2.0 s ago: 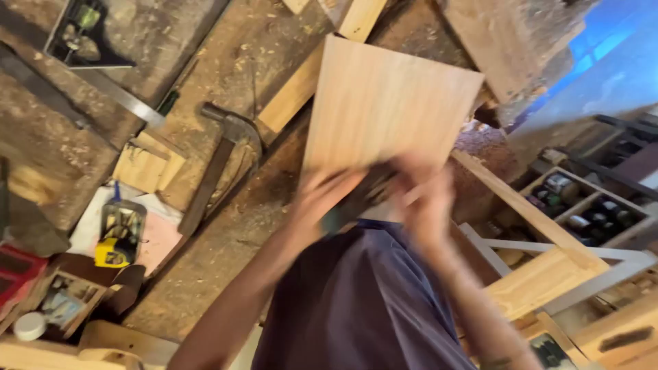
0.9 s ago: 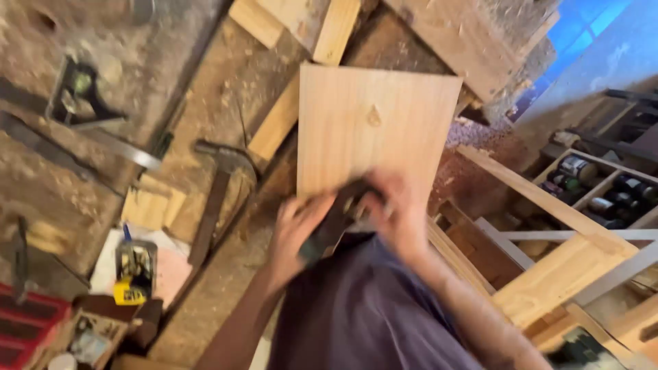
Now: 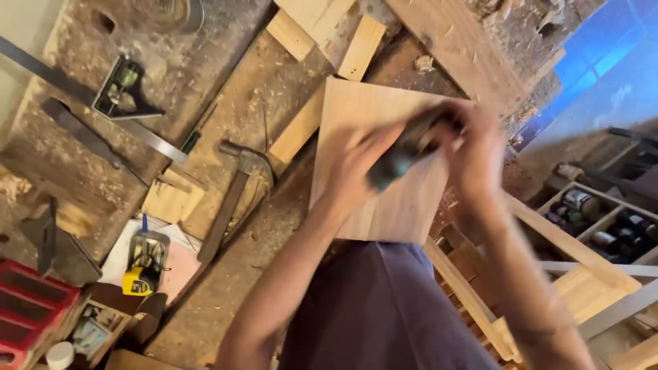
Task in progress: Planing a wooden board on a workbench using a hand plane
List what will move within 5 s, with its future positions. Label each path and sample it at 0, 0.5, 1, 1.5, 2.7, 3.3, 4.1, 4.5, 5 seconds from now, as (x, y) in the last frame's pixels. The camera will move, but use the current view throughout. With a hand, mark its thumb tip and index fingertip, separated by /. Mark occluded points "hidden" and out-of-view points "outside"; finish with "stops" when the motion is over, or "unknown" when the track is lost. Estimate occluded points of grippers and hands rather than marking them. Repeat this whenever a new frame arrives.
black hand plane: (413, 146) (462, 104) (444, 128) (393, 206) (319, 238) (328, 242) (409, 217) (438, 162) (405, 185)
left hand: (394, 173)/(401, 131) (439, 141)/(439, 86) (423, 156)/(426, 111) (388, 231)/(387, 183) (319, 259)/(298, 229) (324, 267)/(307, 235) (395, 253)/(398, 213) (420, 193)/(427, 149) (387, 211)/(389, 164)
right hand: (436, 129)/(446, 102) (487, 84)/(499, 58) (468, 112)/(467, 92) (427, 183)/(426, 161) (367, 216)/(371, 180) (371, 276)/(369, 263) (425, 199)/(443, 179) (456, 146)/(476, 131) (434, 166)/(445, 160)

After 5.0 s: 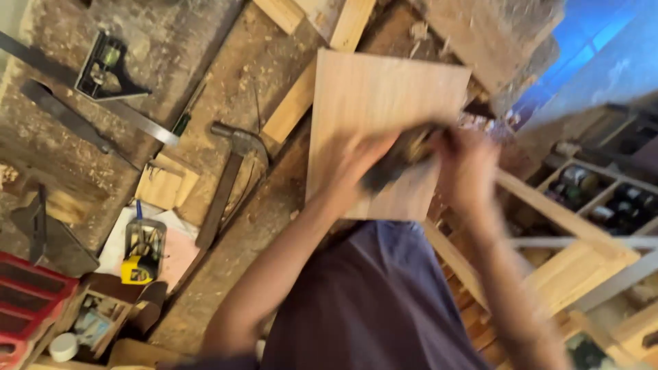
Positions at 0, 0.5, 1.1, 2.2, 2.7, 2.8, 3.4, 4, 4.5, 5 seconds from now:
black hand plane: (404, 157) (377, 180) (405, 138) (356, 186) (349, 191) (363, 162) (346, 194) (338, 218) (378, 194) (417, 144)
left hand: (387, 185)/(387, 136) (369, 202)/(364, 158) (390, 165)/(387, 123) (344, 223)/(348, 167) (343, 228)/(338, 175) (360, 197)/(351, 142) (337, 227)/(333, 175) (329, 251)/(323, 200) (358, 224)/(361, 180) (384, 162)/(398, 134)
right hand: (433, 137)/(444, 130) (406, 165)/(420, 141) (432, 119)/(444, 106) (377, 171)/(390, 154) (373, 178)/(387, 155) (386, 142)/(398, 120) (365, 180)/(378, 158) (360, 202)/(373, 180) (401, 182)/(415, 168) (439, 132)/(454, 115)

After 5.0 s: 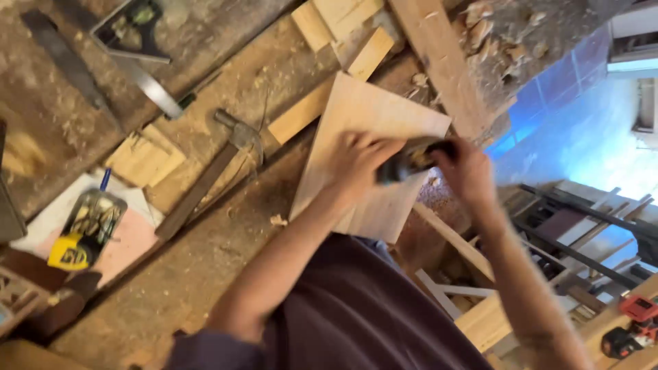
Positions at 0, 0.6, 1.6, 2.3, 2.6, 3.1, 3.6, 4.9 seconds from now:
black hand plane: (415, 159) (415, 156) (394, 176) (427, 159) (351, 230) (375, 211) (422, 162) (389, 175)
left hand: (388, 167)/(408, 143) (391, 181)/(404, 142) (363, 190)/(384, 158) (407, 181)/(417, 144) (332, 260)/(346, 213) (358, 240)/(370, 195) (397, 189)/(410, 150) (365, 202)/(380, 157)
right hand: (432, 155)/(445, 143) (429, 151)/(442, 140) (430, 172)/(434, 163) (448, 152)/(460, 149) (375, 227)/(392, 216) (394, 206)/(412, 195) (442, 155)/(456, 153) (406, 171)/(428, 164)

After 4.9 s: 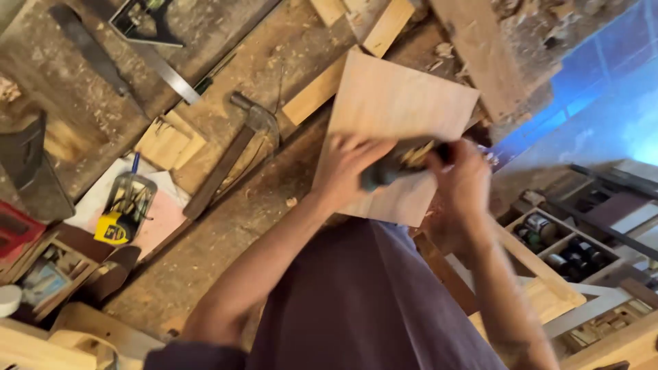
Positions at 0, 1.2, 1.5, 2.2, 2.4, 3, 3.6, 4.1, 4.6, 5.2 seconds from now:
black hand plane: (406, 161) (436, 145) (389, 164) (435, 118) (451, 122) (474, 90) (465, 105) (442, 136) (311, 245) (264, 277)
wide pale wooden board: (394, 136) (394, 136) (394, 136) (394, 136) (394, 136) (394, 136) (394, 136) (394, 136) (394, 136) (382, 149)
left hand: (380, 189)/(395, 143) (413, 172)/(429, 124) (381, 180)/(388, 141) (397, 131)/(422, 103) (429, 141)/(450, 100) (441, 109)/(458, 72) (438, 130)/(455, 85) (416, 156)/(430, 120) (307, 265)/(302, 228) (269, 296)/(248, 266)
right hand: (425, 157)/(450, 149) (455, 145)/(480, 138) (415, 155)/(429, 151) (466, 120)/(487, 91) (471, 119)/(493, 110) (487, 88)/(510, 77) (486, 104)/(517, 98) (457, 126)/(490, 127) (359, 223)/(361, 204) (369, 197)/(381, 165)

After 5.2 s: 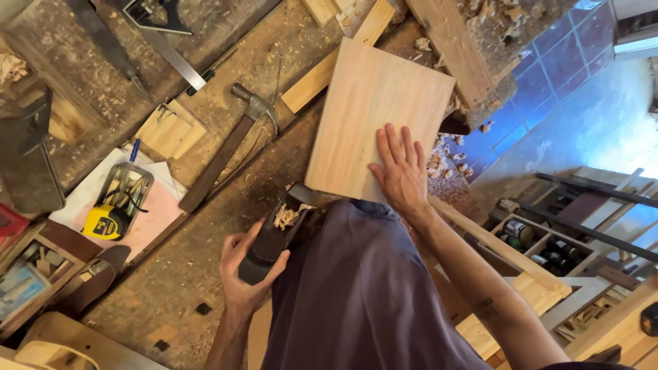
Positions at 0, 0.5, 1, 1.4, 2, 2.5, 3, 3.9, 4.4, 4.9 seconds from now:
black hand plane: (279, 232) (285, 248) (279, 253) (300, 242) (322, 203) (351, 138) (435, 59) (314, 211) (328, 228) (362, 186)
wide pale wooden board: (378, 123) (373, 114) (373, 119) (387, 109) (386, 103) (386, 103) (386, 103) (377, 151) (380, 137) (380, 128)
left hand: (284, 252)/(263, 221) (292, 269)/(268, 239) (291, 276)/(260, 246) (305, 265)/(282, 234) (320, 225)/(305, 187) (357, 153)/(356, 110) (419, 94)/(429, 38) (316, 233)/(300, 196) (330, 247)/(318, 214) (364, 203)/(368, 167)
right hand: (370, 166)/(381, 131) (365, 177)/(376, 143) (369, 155)/(382, 115) (389, 135)/(413, 103) (382, 144)/(373, 130) (376, 97)/(369, 99) (479, 8)/(463, 20) (366, 215)/(364, 173) (389, 181)/(380, 153) (382, 174)/(388, 153)

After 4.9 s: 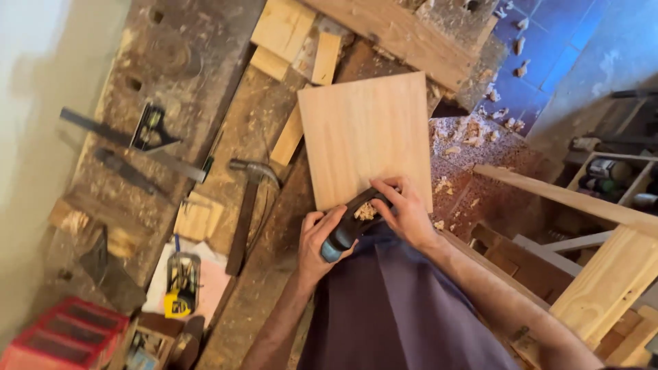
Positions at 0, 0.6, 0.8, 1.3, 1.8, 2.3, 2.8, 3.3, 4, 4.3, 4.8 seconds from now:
black hand plane: (353, 224) (346, 209) (420, 93) (384, 148) (328, 203) (351, 184) (393, 128) (401, 122) (407, 121) (296, 220) (269, 278)
left hand: (358, 241)/(348, 208) (351, 235)/(335, 193) (415, 128)/(407, 79) (379, 175)/(369, 135) (333, 232)/(315, 188) (353, 214)/(338, 171) (382, 161)/(375, 118) (393, 151)/(387, 112) (394, 149)/(388, 112) (309, 239)/(279, 217) (283, 295)/(251, 280)
right hand: (372, 204)/(371, 182) (363, 188)/(364, 168) (435, 74)/(442, 49) (406, 127)/(408, 116) (345, 182)/(346, 163) (370, 162)/(375, 144) (415, 112)/(421, 99) (424, 106)/(429, 90) (429, 103)/(437, 87) (349, 222)/(342, 194) (358, 228)/(349, 201)

